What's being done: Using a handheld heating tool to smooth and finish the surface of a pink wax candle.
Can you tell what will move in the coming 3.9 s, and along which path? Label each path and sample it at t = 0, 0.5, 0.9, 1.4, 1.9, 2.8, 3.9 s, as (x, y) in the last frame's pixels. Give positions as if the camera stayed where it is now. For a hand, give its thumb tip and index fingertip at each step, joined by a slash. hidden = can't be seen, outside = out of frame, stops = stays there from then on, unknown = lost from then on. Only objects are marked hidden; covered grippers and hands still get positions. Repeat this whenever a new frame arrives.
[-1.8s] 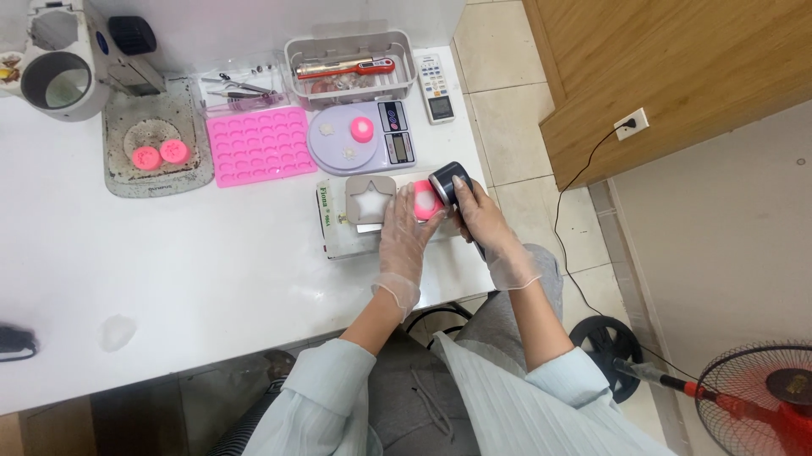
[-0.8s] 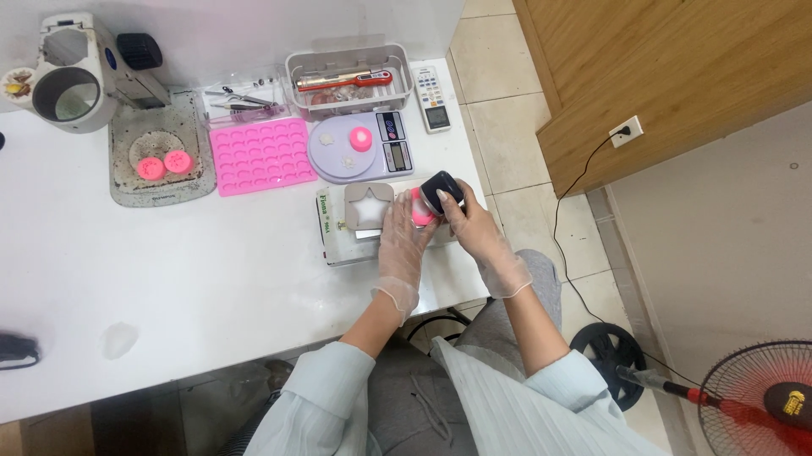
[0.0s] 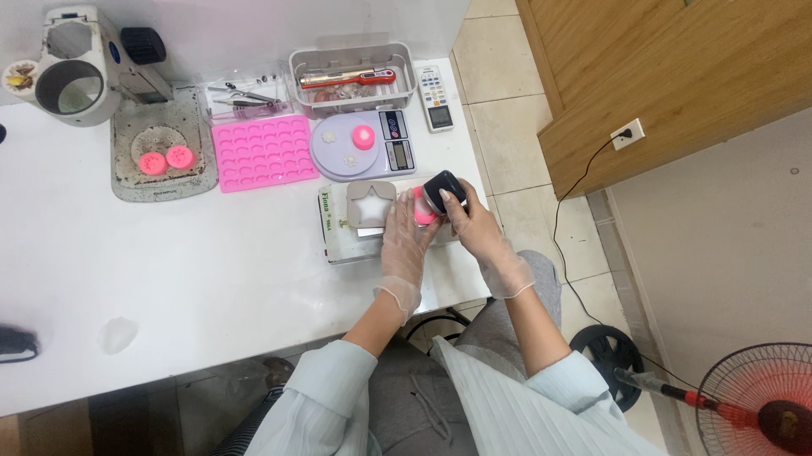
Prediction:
round pink silicone mold with white wax: (425, 206) (428, 207) (429, 207) (430, 204) (426, 201) (425, 190) (429, 185)
left hand: (415, 252)/(441, 216) (416, 253)/(442, 214) (418, 255)/(443, 216) (421, 253)/(445, 215) (423, 245)/(442, 204) (427, 229)/(437, 195) (434, 224)/(442, 192)
right hand: (444, 195)/(456, 182) (446, 196)/(459, 183) (449, 198)/(458, 185) (452, 194)/(463, 183) (448, 189)/(450, 179) (448, 176)/(448, 184) (453, 175)/(451, 189)

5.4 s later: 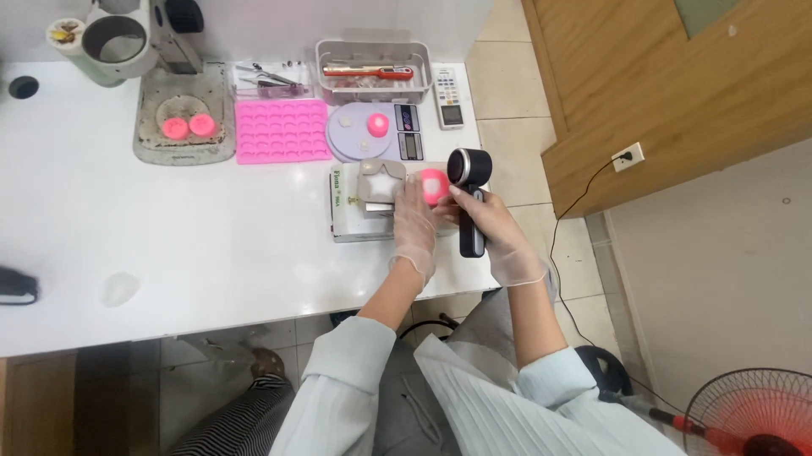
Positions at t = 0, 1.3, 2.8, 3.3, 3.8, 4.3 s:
black handheld tool with round silver-rimmed head: (471, 198) (500, 213) (490, 225) (490, 227) (476, 215) (479, 214)
right hand: (455, 189)/(449, 196) (490, 227)/(490, 212) (481, 236)/(483, 224) (480, 236)/(482, 226) (466, 226)/(477, 218) (468, 230)/(485, 217)

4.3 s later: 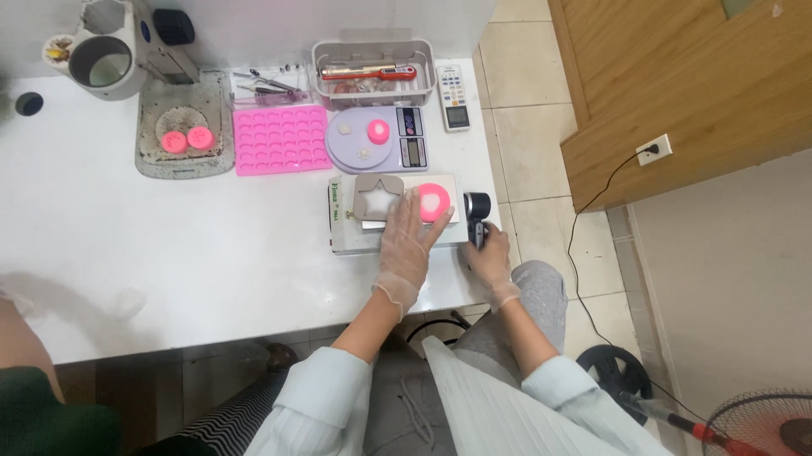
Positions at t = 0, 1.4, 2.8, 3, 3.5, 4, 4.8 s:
black handheld tool with round silver-rimmed head: (477, 225) (461, 250) stops
round pink silicone mold with white wax: (430, 203) (429, 156) (496, 172) (495, 175) (494, 180) (488, 184) (477, 191)
left hand: (415, 245)/(447, 203) (454, 184)/(410, 105) (283, 227)/(239, 187) (384, 232)/(349, 180) (401, 249)/(360, 208) (389, 244)/(347, 207) (357, 216)/(355, 222)
right hand: (467, 238)/(486, 225) (509, 100)/(478, 105) (520, 182)/(511, 171) (521, 185)/(512, 173) (523, 188)/(507, 178) (515, 189)/(489, 184) (508, 194)/(481, 190)

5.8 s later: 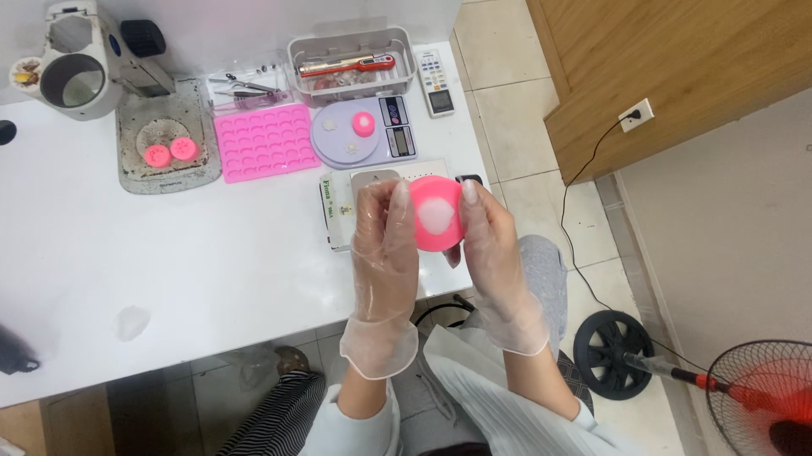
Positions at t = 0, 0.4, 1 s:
left hand: (400, 195)/(407, 195) (413, 199)/(415, 198) (384, 185)/(415, 203)
right hand: (470, 187)/(439, 212) (465, 179)/(434, 221) (468, 184)/(418, 227)

